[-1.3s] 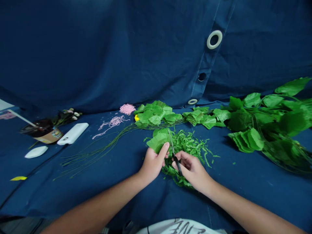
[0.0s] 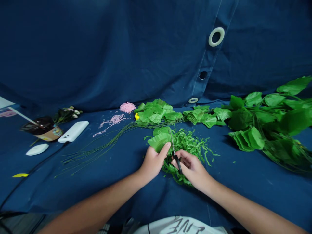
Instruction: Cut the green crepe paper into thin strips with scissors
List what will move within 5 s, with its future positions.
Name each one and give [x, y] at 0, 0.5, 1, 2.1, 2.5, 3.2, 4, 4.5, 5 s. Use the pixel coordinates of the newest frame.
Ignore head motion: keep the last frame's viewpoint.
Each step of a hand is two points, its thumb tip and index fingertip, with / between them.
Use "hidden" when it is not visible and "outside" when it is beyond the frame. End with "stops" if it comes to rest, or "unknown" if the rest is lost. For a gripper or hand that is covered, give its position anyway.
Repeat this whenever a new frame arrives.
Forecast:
green crepe paper leaf: [159, 141] [159, 141] [160, 141] [161, 142] [164, 144] [165, 150] [165, 153] stops
left hand: [169, 145]/[166, 154] [169, 145]/[166, 154] [170, 146]/[166, 155] [169, 144]/[166, 153] [160, 135]/[154, 120] [170, 145]/[170, 145] [169, 147]/[168, 150] stops
right hand: [172, 164]/[176, 164] [172, 165]/[176, 164] [172, 165]/[177, 165] [171, 164]/[178, 166] [174, 162]/[184, 164] [175, 166]/[181, 168] [171, 168]/[178, 169] [172, 167]/[178, 169] [172, 169]/[176, 171]

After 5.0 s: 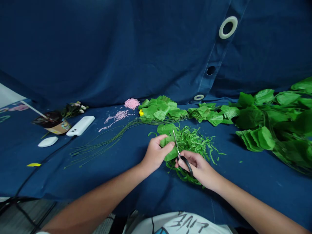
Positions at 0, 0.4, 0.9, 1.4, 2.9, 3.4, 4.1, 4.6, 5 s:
green crepe paper leaf: [169, 149] [169, 150] [169, 150] [170, 149] [165, 136] stops
left hand: [175, 143]/[172, 147] [173, 143]/[170, 148] [174, 144]/[171, 148] [174, 143]/[172, 148] [176, 141]/[173, 145] [176, 141]/[172, 149] [176, 142]/[169, 154] [175, 139]/[170, 151] [175, 139]/[170, 151]
right hand: [177, 165]/[180, 167] [177, 166]/[180, 166] [177, 165]/[182, 168] [178, 163]/[184, 167] [178, 162]/[184, 164] [179, 161]/[182, 165] [178, 161]/[181, 164] [177, 160]/[181, 163] [176, 158]/[182, 164]

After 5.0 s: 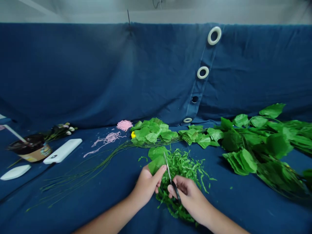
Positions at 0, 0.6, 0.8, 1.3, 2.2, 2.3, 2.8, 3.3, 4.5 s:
left hand: [167, 166]/[161, 180] [165, 168]/[159, 181] [167, 168]/[161, 178] [166, 168]/[160, 178] [165, 168]/[163, 171] [166, 168]/[164, 170] [165, 168]/[162, 174] stops

